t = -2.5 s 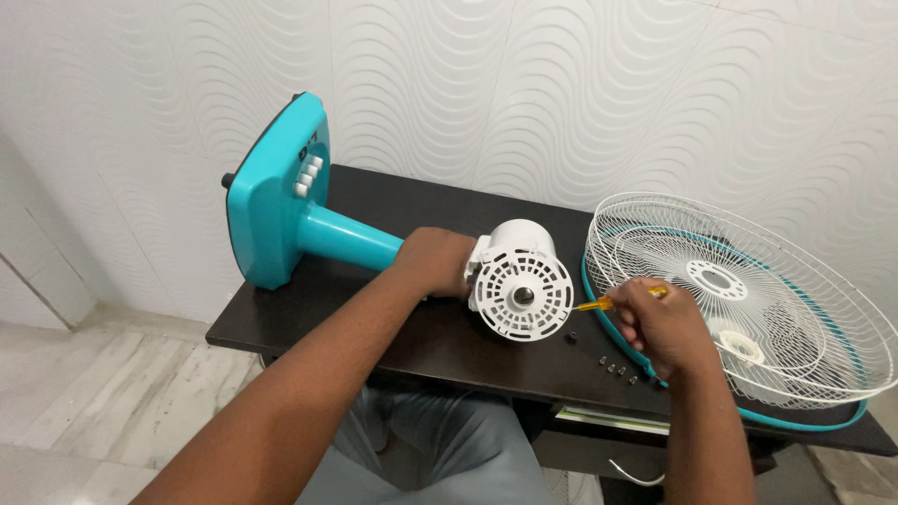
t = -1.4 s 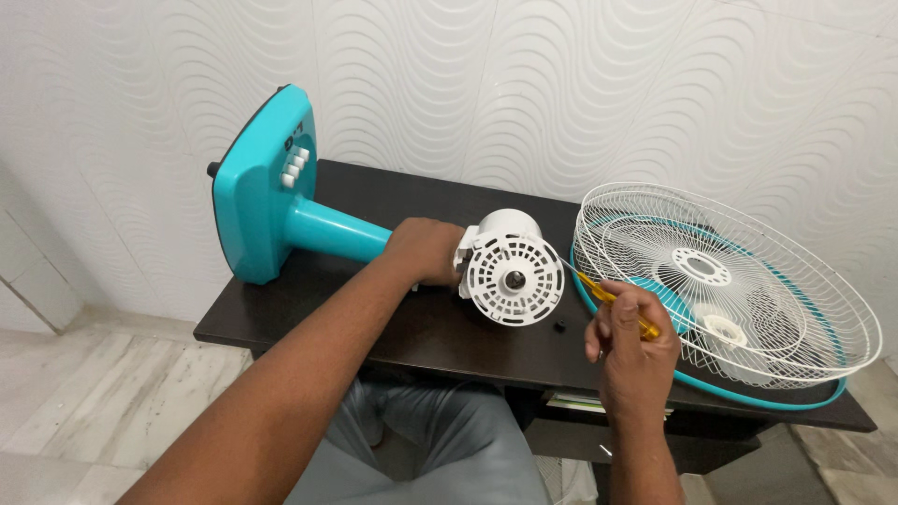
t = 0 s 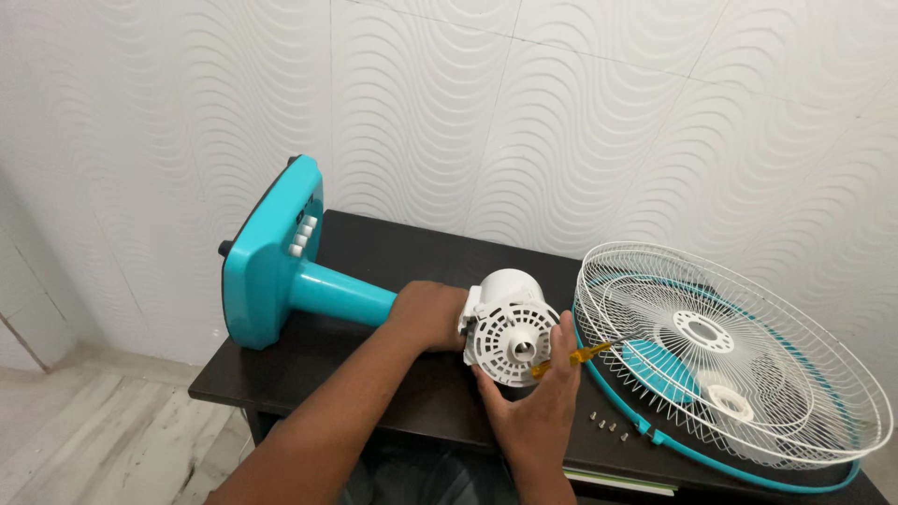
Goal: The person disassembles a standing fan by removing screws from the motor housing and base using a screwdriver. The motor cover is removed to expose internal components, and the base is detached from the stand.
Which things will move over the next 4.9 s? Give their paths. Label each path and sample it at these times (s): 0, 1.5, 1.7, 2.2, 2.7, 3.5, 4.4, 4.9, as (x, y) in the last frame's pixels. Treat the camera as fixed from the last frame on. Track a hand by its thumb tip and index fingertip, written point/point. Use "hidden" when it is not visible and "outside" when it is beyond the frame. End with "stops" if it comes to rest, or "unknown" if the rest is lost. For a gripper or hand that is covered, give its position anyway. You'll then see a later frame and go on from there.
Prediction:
teal fan body with base and motor: (303, 283) (300, 280) (298, 280) (299, 280) (301, 281) (288, 268) (309, 271) (304, 276)
yellow screwdriver: (582, 355) (817, 360) (807, 356) (767, 347) (588, 338) (557, 337) (569, 319) (570, 326)
round white slotted motor cover: (516, 345) (727, 364) (720, 361) (695, 371) (713, 377) stops
white cup-shaped motor housing: (511, 290) (511, 290) (511, 290) (511, 290) (511, 290) (505, 308) (503, 329) (503, 341)
left hand: (466, 342)/(463, 316) (462, 345)/(458, 316) (462, 345)/(457, 315) (464, 343)/(458, 315) (465, 343)/(457, 313) (453, 333)/(450, 301) (442, 364)/(441, 336) (430, 361)/(436, 335)
right hand: (477, 372)/(557, 327) (696, 379)/(776, 365) (689, 379)/(765, 361) (673, 393)/(732, 357) (522, 388)/(568, 338) (495, 409)/(539, 323) (476, 380)/(548, 313) (480, 379)/(538, 318)

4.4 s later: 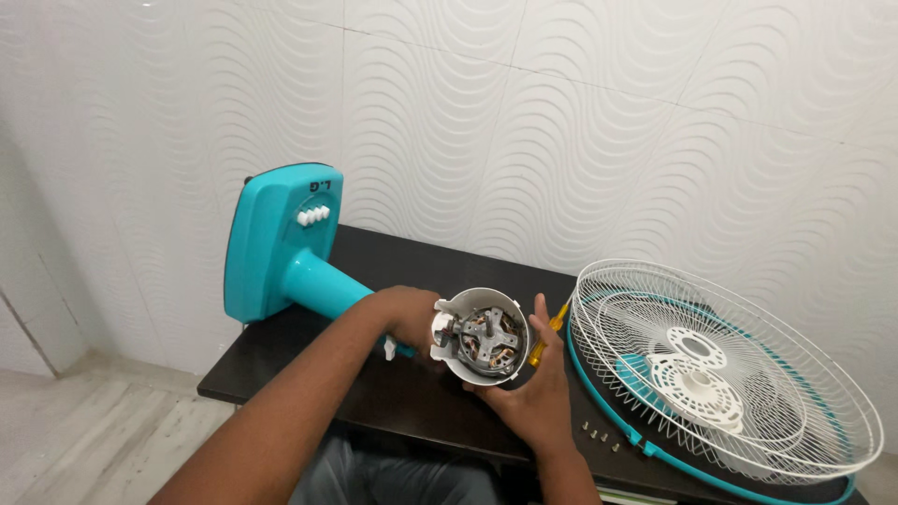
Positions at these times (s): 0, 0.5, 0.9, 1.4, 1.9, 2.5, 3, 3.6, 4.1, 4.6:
teal fan body with base and motor: (303, 275) (298, 279) (291, 276) (287, 272) (286, 273) (272, 272) (289, 268) (303, 269) (303, 265) (306, 259)
yellow screwdriver: (556, 324) (557, 330) (550, 331) (560, 331) (575, 328) (696, 322) (847, 411) (782, 363) (693, 343) (711, 360)
white cup-shaped motor housing: (485, 330) (481, 338) (479, 346) (488, 348) (512, 335) (618, 305) (760, 348) (694, 321) (650, 321) (653, 334)
left hand: (433, 369)/(433, 342) (420, 366)/(428, 340) (425, 362)/(442, 329) (431, 357)/(437, 328) (432, 354)/(440, 323) (426, 340)/(422, 304) (434, 349)/(441, 318) (437, 347)/(443, 334) (425, 354)/(437, 331) (419, 357)/(444, 325)
right hand: (463, 383)/(534, 317) (468, 382)/(525, 323) (465, 390)/(525, 320) (467, 386)/(533, 318) (491, 385)/(550, 316) (567, 337)/(677, 307) (755, 343)/(872, 387) (703, 333)/(730, 362) (649, 375)/(685, 358) (719, 406)/(689, 361)

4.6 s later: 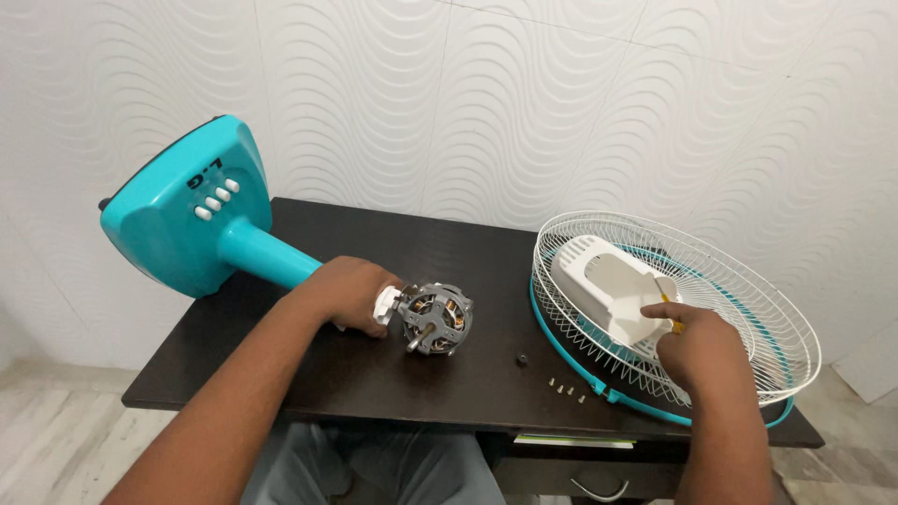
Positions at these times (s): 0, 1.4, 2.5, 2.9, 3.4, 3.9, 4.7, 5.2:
teal fan body with base and motor: (236, 243) (224, 266) (261, 282) (258, 285) (276, 277) (322, 285) (341, 302) (362, 291)
yellow screwdriver: (669, 307) (481, 306) (479, 311) (485, 311) (490, 305) (467, 311) (431, 378) (467, 322)
left hand: (377, 336)/(402, 299) (405, 316)/(406, 254) (252, 310)/(233, 313) (134, 223)/(140, 205) (188, 239)/(200, 241) (227, 247)/(234, 259) (272, 255)/(271, 286) (265, 259)/(269, 297)
right hand: (678, 351)/(648, 311) (453, 319)/(458, 303) (445, 330)/(464, 316) (446, 330)/(470, 314) (445, 327)/(477, 306) (432, 321)/(453, 303) (390, 377)/(400, 344) (422, 345)/(445, 330)

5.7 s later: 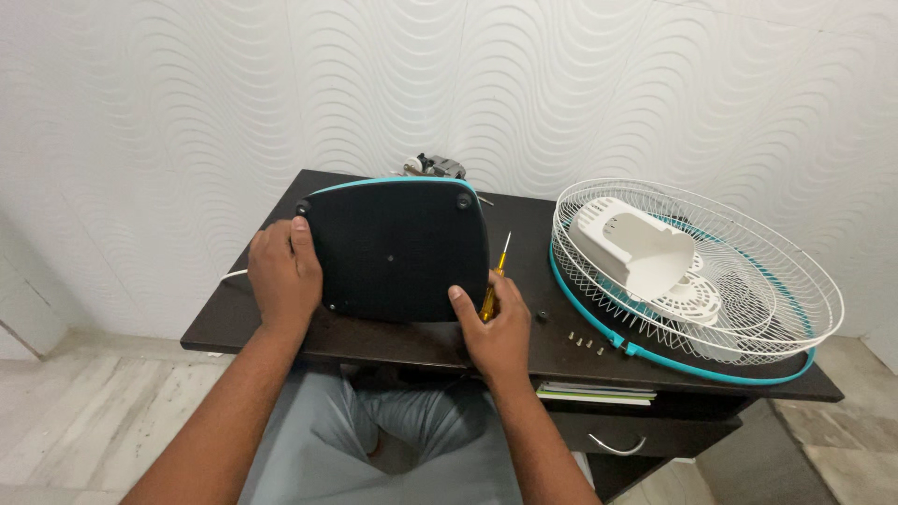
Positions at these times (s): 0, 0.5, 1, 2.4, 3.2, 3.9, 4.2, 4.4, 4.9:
teal fan body with base and motor: (394, 250) (417, 259) (418, 253) (432, 240) (425, 240) stops
yellow screwdriver: (495, 282) (527, 269) (536, 276) (520, 280) (518, 279) (534, 282) (530, 288) (537, 290) (545, 276)
left hand: (303, 220)/(302, 243) (335, 238)/(327, 208) (333, 232)/(334, 243) (379, 262)/(353, 225) (373, 261)/(364, 228) (380, 270)/(366, 231) stops
right hand: (454, 290)/(477, 276) (492, 278)/(503, 266) (490, 282)/(522, 257) (498, 277)/(518, 266) (489, 282)/(513, 268) (505, 282)/(532, 269) (512, 277)/(526, 268) (520, 280)/(540, 260) (549, 287)/(534, 273)

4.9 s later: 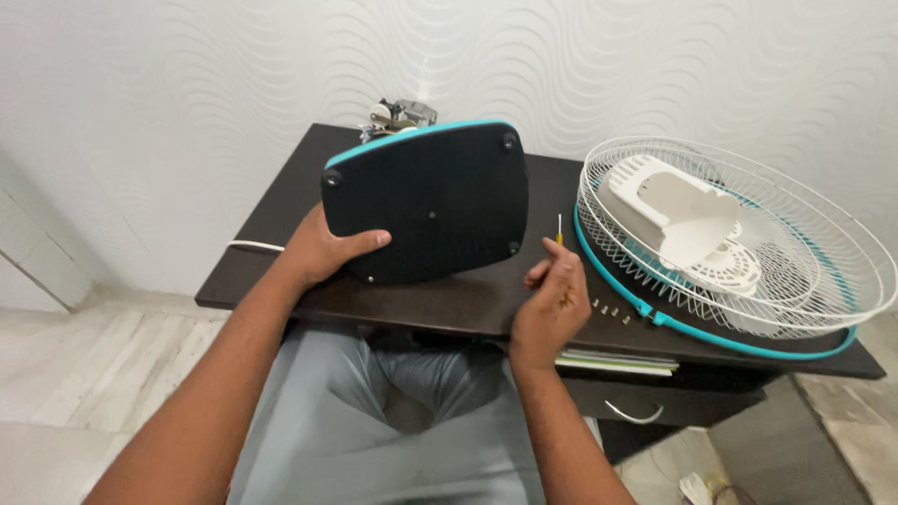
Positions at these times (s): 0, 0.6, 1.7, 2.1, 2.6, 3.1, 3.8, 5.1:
yellow screwdriver: (560, 243) (529, 296) (532, 289) (533, 284) (535, 283) (528, 284) (518, 275) (532, 283)
left hand: (384, 240)/(373, 202) (382, 240)/(368, 209) (381, 243)/(367, 215) stops
right hand: (564, 254)/(548, 240) (534, 297)/(530, 284) (526, 284)/(527, 285) (524, 280)/(530, 276) (526, 276)/(529, 282) (523, 276)/(529, 285) (514, 286)/(520, 268) (524, 277)/(540, 289)

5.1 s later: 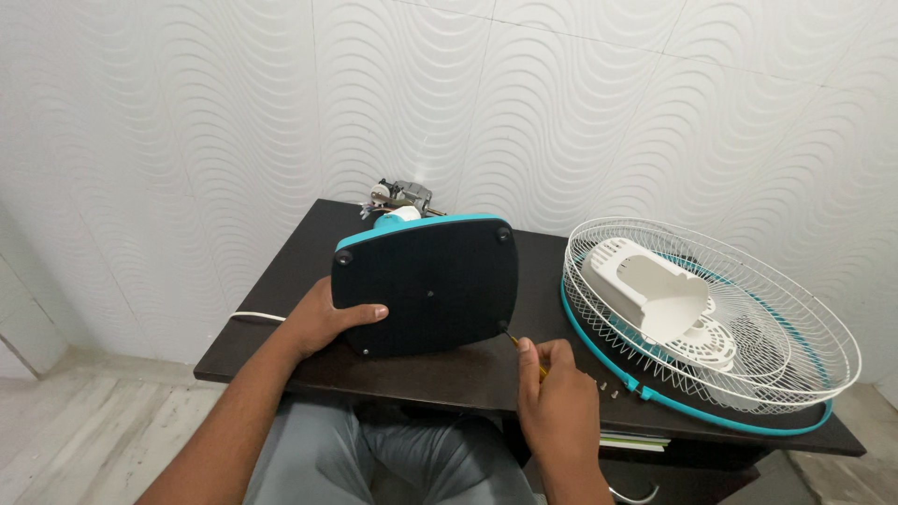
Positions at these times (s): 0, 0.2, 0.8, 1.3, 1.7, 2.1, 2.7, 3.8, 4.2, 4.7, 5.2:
yellow screwdriver: (530, 356) (527, 355) (530, 356) (525, 358) (527, 359) (529, 360) (526, 359) (522, 357) (526, 362) (534, 315) (526, 317)
right hand: (523, 351)/(537, 362) (519, 355)/(526, 353) (518, 359)/(529, 346) (514, 358)/(526, 347) (519, 368)/(520, 349) (523, 357)/(529, 352) (517, 366)/(521, 350) (514, 353)/(521, 350) (523, 364)/(526, 352) (503, 336)/(514, 326) (499, 334)/(511, 331)

